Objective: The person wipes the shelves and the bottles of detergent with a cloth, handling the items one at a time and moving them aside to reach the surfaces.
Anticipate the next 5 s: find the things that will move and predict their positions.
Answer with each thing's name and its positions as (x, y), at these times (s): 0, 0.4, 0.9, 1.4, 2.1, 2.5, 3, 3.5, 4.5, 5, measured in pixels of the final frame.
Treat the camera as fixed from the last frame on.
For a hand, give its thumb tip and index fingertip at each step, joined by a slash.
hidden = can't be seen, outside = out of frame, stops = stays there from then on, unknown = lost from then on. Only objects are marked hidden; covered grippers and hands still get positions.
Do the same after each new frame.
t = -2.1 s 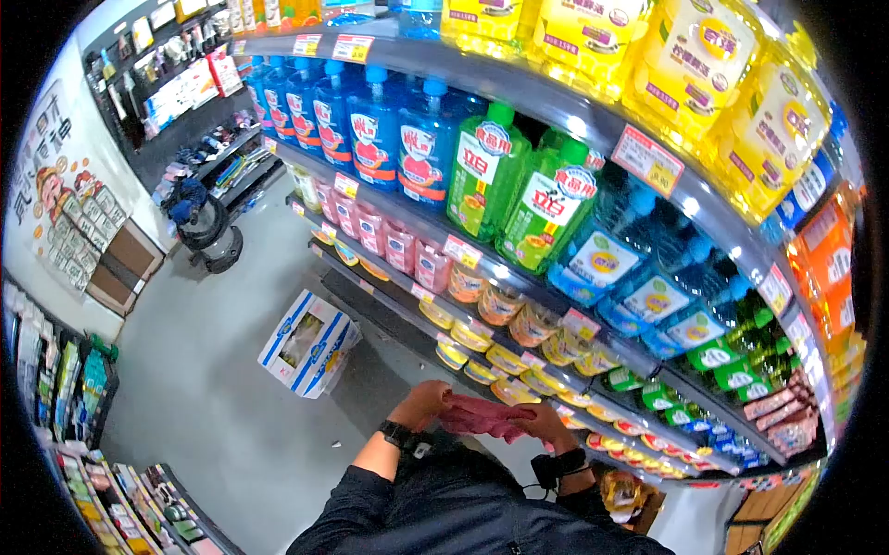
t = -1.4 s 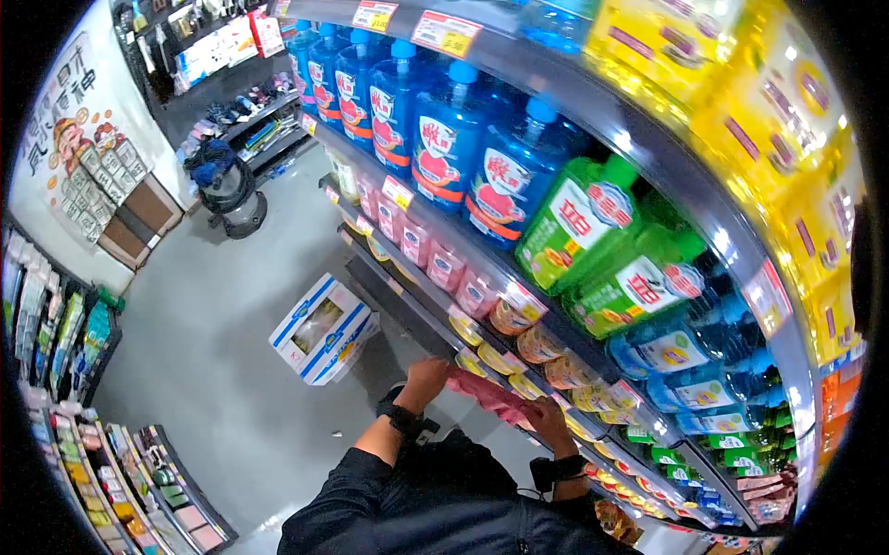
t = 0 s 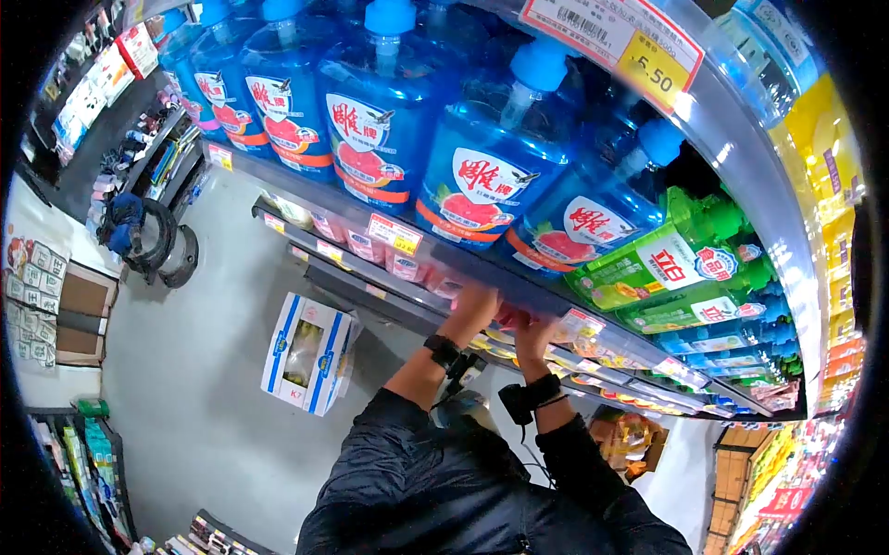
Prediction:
pink cleaning cloth: (511, 318) (511, 315) (515, 319) (511, 314) (469, 298) (466, 294) (468, 293) (467, 301) (491, 370) (680, 370)
left hand: (497, 297)/(492, 291) (494, 314)/(499, 303) (488, 309)/(486, 298) (499, 305)/(502, 293) (443, 268)/(432, 254) (458, 258)/(460, 250) (457, 277)/(459, 275) (461, 297)/(457, 289) (555, 386)/(552, 378) (682, 432)/(678, 420)
right hand: (513, 310)/(518, 304) (511, 325)/(529, 309) (528, 323)/(540, 308) (521, 309)/(535, 300) (473, 292)/(491, 280) (475, 281)/(477, 270) (474, 292)/(481, 282) (475, 300)/(483, 290) (542, 416)/(544, 404) (608, 428)/(611, 415)

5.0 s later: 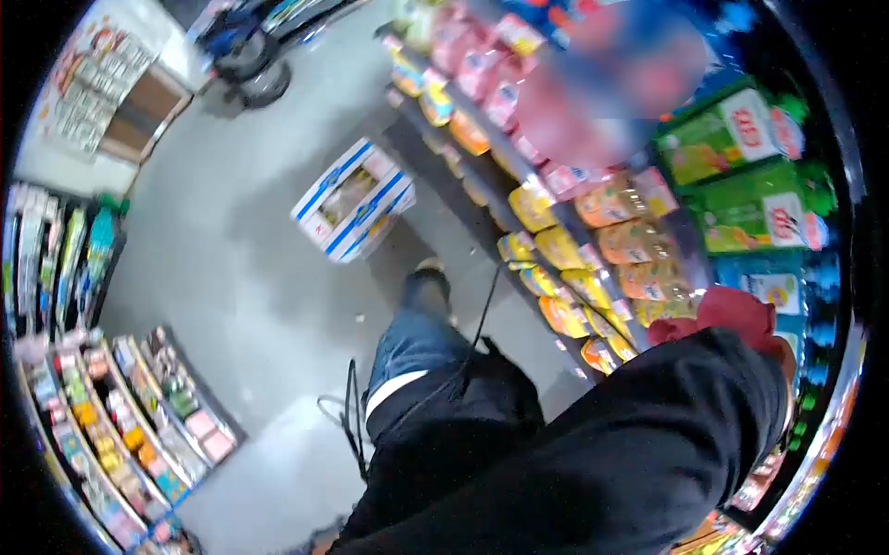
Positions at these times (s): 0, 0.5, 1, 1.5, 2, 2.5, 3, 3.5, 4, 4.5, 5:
pink cleaning cloth: (729, 316) (637, 360) (576, 197) (548, 75) (606, 160) (604, 190) (643, 199) (631, 176) (528, 68) (484, 31) (574, 114)
left hand: (718, 381)/(716, 367) (668, 341)/(661, 338) (557, 159)/(549, 150) (526, 48)/(503, 53) (593, 113)/(581, 129) (595, 157)/(583, 169) (637, 158)/(621, 139) (614, 136)/(596, 130) (507, 37)/(494, 42) (459, 8)/(447, 15) (553, 81)/(539, 75)
right hand: (629, 367)/(636, 354) (616, 384)/(628, 370) (603, 230)/(613, 225) (580, 94)/(587, 118) (633, 194)/(630, 209) (635, 228)/(650, 230) (659, 245)/(676, 239) (656, 224)/(672, 217) (568, 103)/(581, 97) (523, 67)/(532, 58) (618, 161)/(621, 159)

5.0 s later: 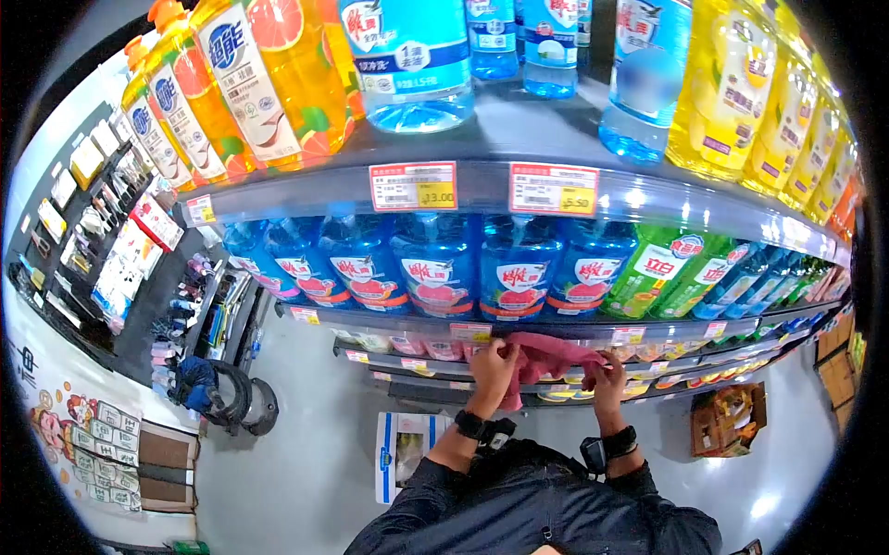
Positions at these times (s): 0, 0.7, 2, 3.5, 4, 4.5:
pink cleaning cloth: (547, 357) (507, 366) (546, 359) (473, 355) (574, 359) (583, 365)
left hand: (517, 346)/(503, 345) (465, 379)/(462, 366) (524, 356)/(531, 343) (445, 347)/(440, 351) (534, 358)/(530, 349) (556, 370)/(559, 362)
right hand: (595, 361)/(595, 353) (573, 364)/(563, 362) (577, 345)/(577, 340) (522, 348)/(513, 337) (639, 353)/(635, 347) (624, 360)/(614, 352)

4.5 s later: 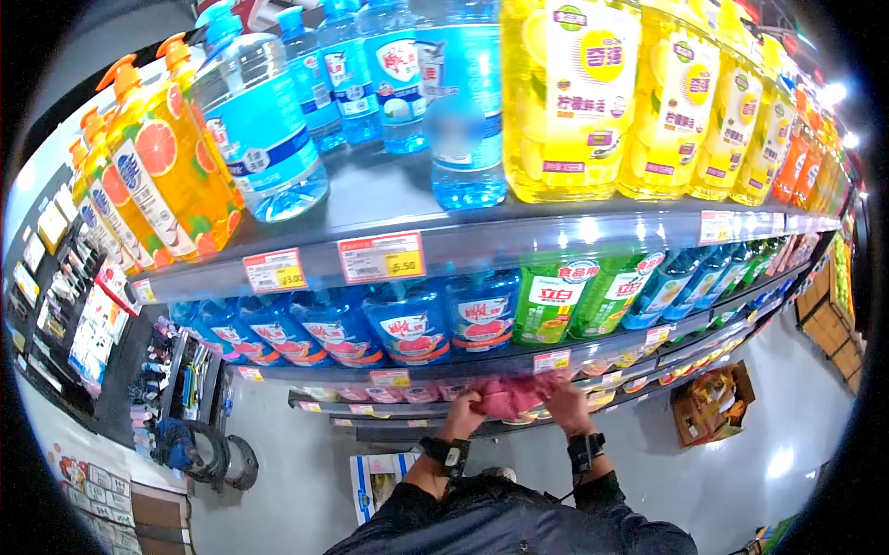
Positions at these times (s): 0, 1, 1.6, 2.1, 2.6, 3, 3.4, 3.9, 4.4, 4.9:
pink cleaning cloth: (510, 395) (461, 400) (476, 396) (354, 397) (473, 394) (578, 387) (550, 400) (409, 343) (399, 315) (400, 318)
left hand: (482, 403)/(486, 395) (452, 411)/(447, 401) (454, 400)/(452, 402) (338, 400)/(336, 405) (449, 402)/(445, 403) (563, 398)/(557, 391) (491, 408)/(490, 404) (323, 363)/(318, 347) (397, 290)/(377, 256) (403, 285)/(366, 259)
right hand: (552, 385)/(541, 378) (510, 384)/(502, 379) (517, 382)/(510, 380) (386, 397)/(375, 388) (525, 378)/(524, 368) (620, 368)/(620, 354) (620, 390)/(622, 371) (502, 377)/(512, 307) (397, 297)/(388, 262) (403, 294)/(407, 267)

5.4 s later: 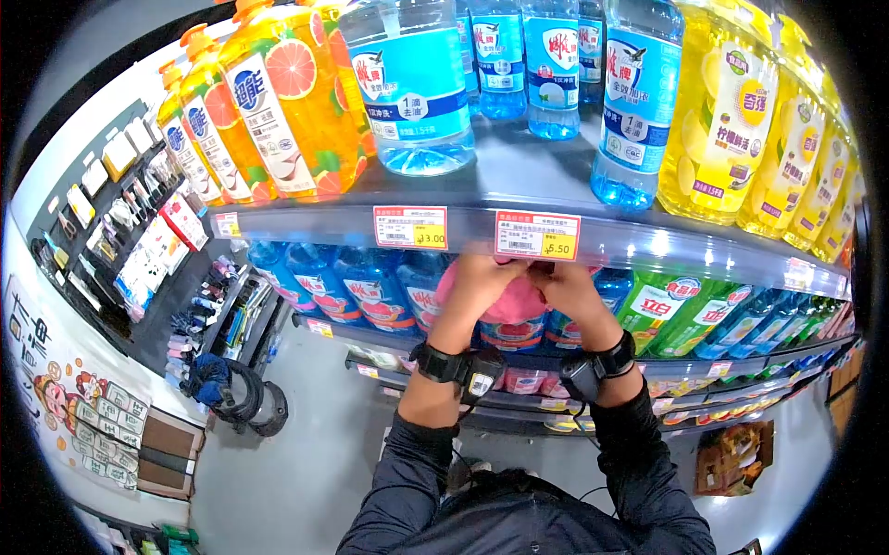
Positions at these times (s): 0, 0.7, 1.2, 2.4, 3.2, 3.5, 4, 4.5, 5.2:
pink cleaning cloth: (515, 298) (595, 301) (610, 304) (594, 332) (607, 296) (583, 351) (555, 390) (537, 357) (604, 291)
left hand: (523, 261)/(520, 237) (581, 309)/(546, 273) (610, 261)/(600, 235) (593, 351)/(601, 324) (611, 344)/(601, 302) (578, 375)/(567, 349) (550, 379)/(537, 363) (468, 341)/(465, 348) (602, 289)/(596, 246)
right hand: (525, 276)/(521, 255) (603, 324)/(616, 322) (610, 282)/(617, 243) (584, 348)/(601, 327) (590, 328)/(615, 291) (569, 381)/(583, 349) (574, 374)/(578, 356) (629, 330)/(633, 326) (602, 271)/(611, 242)

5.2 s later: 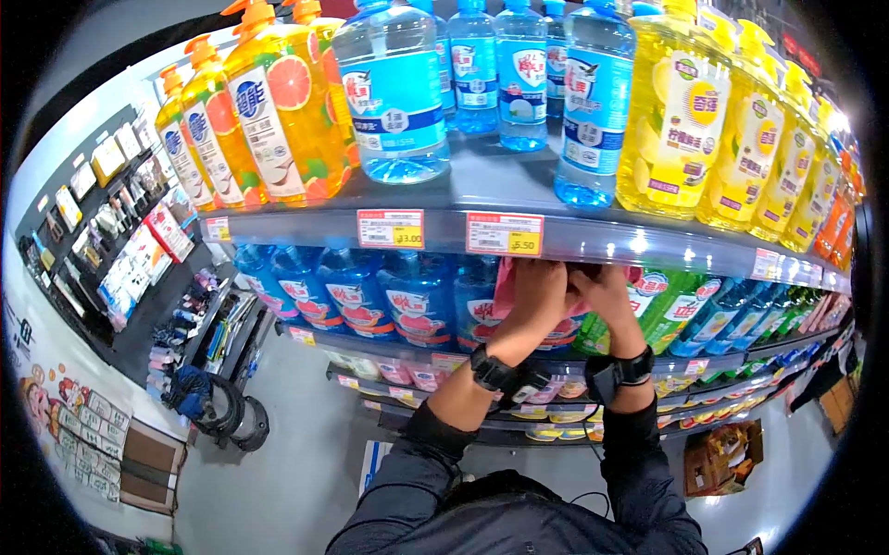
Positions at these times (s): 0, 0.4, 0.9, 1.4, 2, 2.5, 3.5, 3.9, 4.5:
pink cleaning cloth: (572, 289) (566, 285) (421, 295) (400, 287) (405, 289) (403, 286) (397, 287) (410, 283) (450, 312)
left hand: (571, 287)/(563, 247) (553, 299)/(553, 267) (410, 300)/(388, 276) (405, 249)/(390, 222) (414, 253)/(402, 228) (415, 256)/(401, 224) (387, 298)/(356, 270) (409, 289)/(394, 258) (420, 327)/(401, 295)
right hand: (569, 270)/(577, 243) (567, 288)/(595, 259) (460, 321)/(465, 269) (408, 270)/(405, 241) (407, 268)/(410, 241) (403, 272)/(405, 241) (418, 296)/(432, 254) (418, 304)/(415, 267) (480, 338)/(487, 313)

